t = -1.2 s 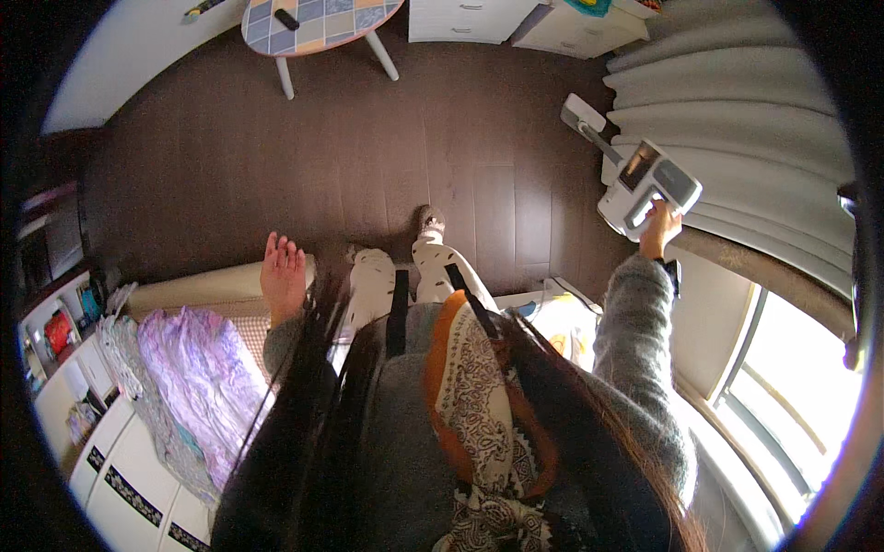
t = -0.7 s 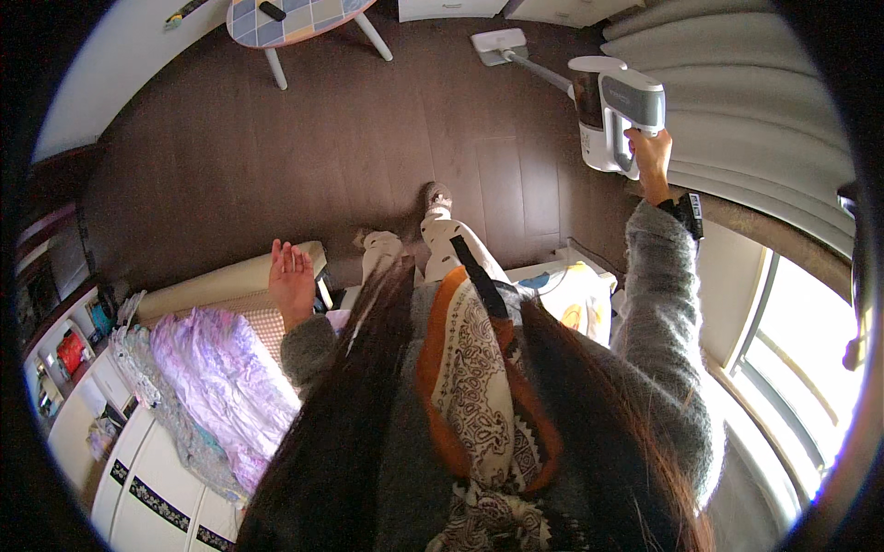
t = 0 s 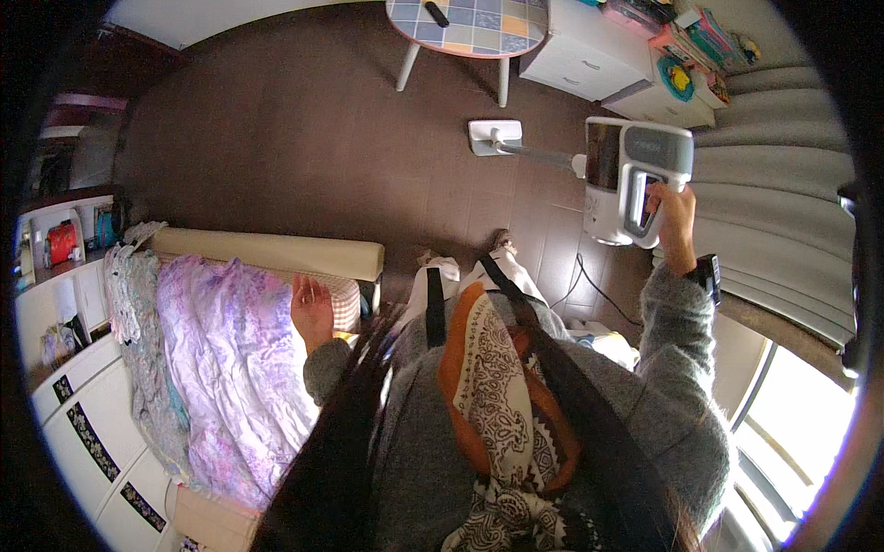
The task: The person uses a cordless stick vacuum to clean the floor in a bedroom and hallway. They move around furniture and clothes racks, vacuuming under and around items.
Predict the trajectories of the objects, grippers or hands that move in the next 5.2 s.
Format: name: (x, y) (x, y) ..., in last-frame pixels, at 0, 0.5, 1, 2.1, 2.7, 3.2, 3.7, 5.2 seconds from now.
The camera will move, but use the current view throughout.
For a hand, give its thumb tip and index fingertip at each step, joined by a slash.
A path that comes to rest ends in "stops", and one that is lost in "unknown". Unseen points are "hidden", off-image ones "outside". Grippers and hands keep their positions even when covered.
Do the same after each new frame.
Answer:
white and gray cordless stick vacuum: (624, 177) (594, 145) (540, 108) (481, 131) (484, 195) (450, 128) (425, 15) outside
left hand: (303, 288)/(296, 273) (293, 276)/(289, 263) (284, 258)/(280, 246) (270, 269)/(270, 256) (273, 248)/(274, 234) (253, 279)/(251, 269) (212, 189)/(211, 181) (166, 121)/(168, 125)
right hand: (653, 188)/(655, 188) (623, 149)/(627, 154) (556, 122)/(566, 119) (479, 168)/(486, 165) (511, 252)/(527, 206) (483, 139)/(493, 126) (455, 4)/outside outside

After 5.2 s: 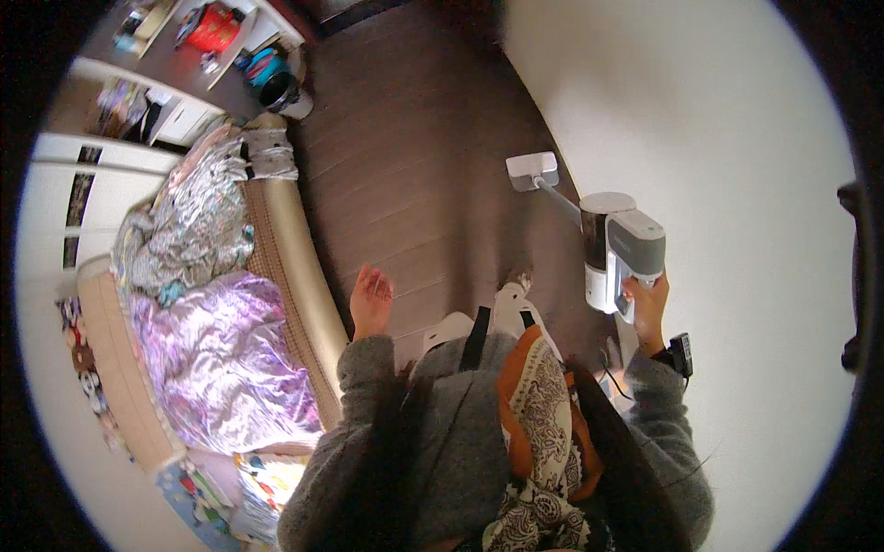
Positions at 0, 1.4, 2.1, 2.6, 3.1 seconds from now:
white and gray cordless stick vacuum: (613, 248) (401, 47) (585, 120) (570, 123) (571, 85)
dark red wooden door: (463, 19) (463, 19) (463, 19) outside outside
left hand: (366, 279)/(366, 267) (286, 157)/(289, 153) outside outside outside
right hand: (626, 282)/(637, 258) (424, 47)/(428, 32) (613, 141)/(626, 136) (591, 142)/(607, 145) (591, 103)/(606, 110)

